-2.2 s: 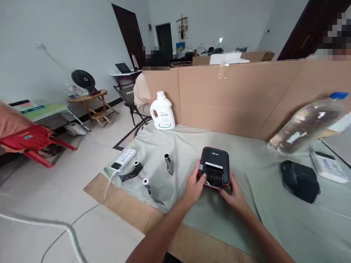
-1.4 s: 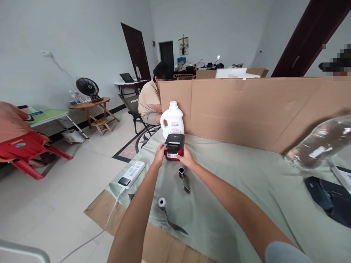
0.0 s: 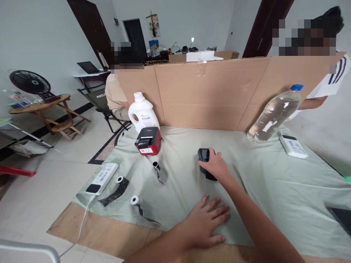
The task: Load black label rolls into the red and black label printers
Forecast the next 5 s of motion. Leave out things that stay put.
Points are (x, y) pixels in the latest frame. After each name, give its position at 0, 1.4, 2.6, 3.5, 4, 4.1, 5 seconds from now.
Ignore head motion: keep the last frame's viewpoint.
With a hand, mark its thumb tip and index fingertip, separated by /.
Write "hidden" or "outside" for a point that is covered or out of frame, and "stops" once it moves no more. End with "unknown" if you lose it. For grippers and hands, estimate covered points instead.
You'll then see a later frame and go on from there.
black label roll with white core: (135, 203) (135, 203) (135, 203) (135, 203) (135, 203) (135, 203) (195, 146)
black label roll with white core: hidden hidden hidden (205, 155) (138, 168) (137, 173) (142, 177)
left hand: (228, 241)/(231, 213) (192, 167)/(197, 158) (192, 166)/(197, 158) (200, 163)/(197, 157) unknown
right hand: (200, 161)/(208, 150) (215, 160)/(211, 156) (215, 161)/(212, 156) (206, 158)/(208, 155) (135, 171)/(136, 167) (137, 175)/(137, 172) (196, 148)/(195, 146)

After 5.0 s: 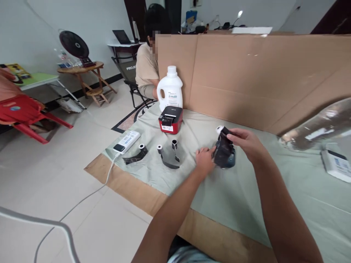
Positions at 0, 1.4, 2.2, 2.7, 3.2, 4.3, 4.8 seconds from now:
small black label printer: hidden (225, 153) (226, 151) (223, 155) (222, 157) (313, 179) (313, 179)
black label roll with white core: (223, 134) (226, 146) (227, 147) hidden hidden hidden hidden
right hand: (224, 136)/(222, 134) (228, 146)/(225, 144) (230, 138)/(230, 133) (232, 149)/(226, 146) (221, 150)/(226, 144) (276, 154)/(301, 146) unknown

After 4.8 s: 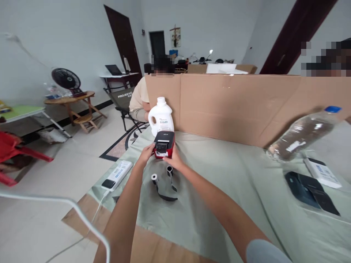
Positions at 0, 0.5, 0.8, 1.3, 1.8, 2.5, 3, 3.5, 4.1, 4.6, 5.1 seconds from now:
red and black label printer: (164, 145) (219, 156) (233, 178) (231, 179) (229, 178) (228, 187) (224, 170) (223, 170) (223, 182) (232, 181) (232, 179)
thin black label roll: (170, 172) (170, 172) (170, 172) (170, 172) (170, 172) (170, 172) (170, 172) (170, 172) (193, 163) (231, 171) (225, 167)
black label roll with white core: hidden hidden hidden hidden (226, 176) (217, 159) (146, 177) stops
left hand: (158, 142)/(158, 145) (204, 162)/(202, 153) (218, 184)/(216, 173) (212, 189)/(218, 180) (211, 193)/(215, 179) (200, 180)/(204, 172) (204, 178)/(205, 171) (205, 179)/(206, 175) (204, 181)/(206, 176) (223, 198)/(228, 187) (225, 193)/(229, 183)

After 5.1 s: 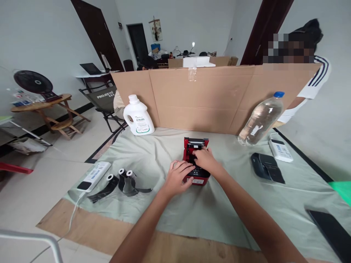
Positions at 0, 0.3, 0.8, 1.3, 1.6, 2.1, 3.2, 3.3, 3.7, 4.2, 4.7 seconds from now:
red and black label printer: (196, 164) (196, 162) (197, 164) (196, 165) (178, 155) (138, 144) stops
small black label printer: (265, 167) (265, 167) (265, 167) (265, 167) (265, 167) (265, 167) (261, 163) (253, 162) (194, 159) (193, 164) (194, 164)
left hand: (192, 177)/(196, 168) (191, 178)/(196, 169) (187, 174)/(190, 163) (183, 169)/(182, 158) (165, 160)/(168, 150) (128, 146)/(132, 141) (205, 225)/(212, 203) (205, 225)/(211, 204) (206, 226)/(211, 204) (181, 167)/(184, 160) (182, 167)/(186, 159)
right hand: (197, 158)/(194, 157) (210, 144)/(208, 143) (207, 162)/(206, 149) (206, 173)/(208, 158) (180, 169)/(188, 148) (138, 154)/(144, 137) (254, 165)/(266, 158) (245, 163)/(258, 155) (187, 163)/(198, 151) (201, 152)/(204, 144) (202, 155)/(202, 149)

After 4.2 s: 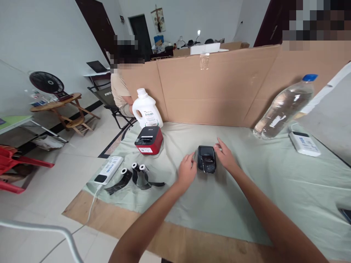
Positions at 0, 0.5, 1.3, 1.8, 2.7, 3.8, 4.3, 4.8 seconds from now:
black label roll with white core: (126, 175) (126, 175) (126, 175) (126, 175) (126, 175) (125, 174) (131, 163) (202, 155)
black label roll with white core: hidden hidden hidden (207, 154) (208, 146) (156, 160) stops
left hand: (193, 162)/(197, 155) (194, 162)/(197, 154) (201, 160)/(198, 152) stops
right hand: (215, 146)/(217, 139) (215, 150)/(214, 144) (215, 149)/(212, 144) (212, 149)/(211, 148) (208, 149)/(212, 145) (121, 168)/(126, 166) (135, 162)/(131, 158) (201, 159)/(195, 144)

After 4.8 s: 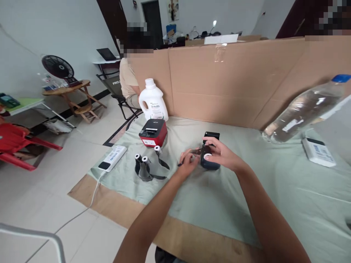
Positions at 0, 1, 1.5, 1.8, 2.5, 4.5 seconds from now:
red and black label printer: (154, 133) (154, 133) (154, 133) (154, 133) (154, 133) (155, 125)
small black label printer: (207, 153) (211, 152) (211, 154) (211, 157) (209, 155) (291, 166)
right hand: (205, 156)/(201, 140) (215, 153)/(203, 145) (217, 139)/(214, 134) (215, 149)/(211, 149) (201, 154)/(210, 141) (153, 135)/(160, 121)

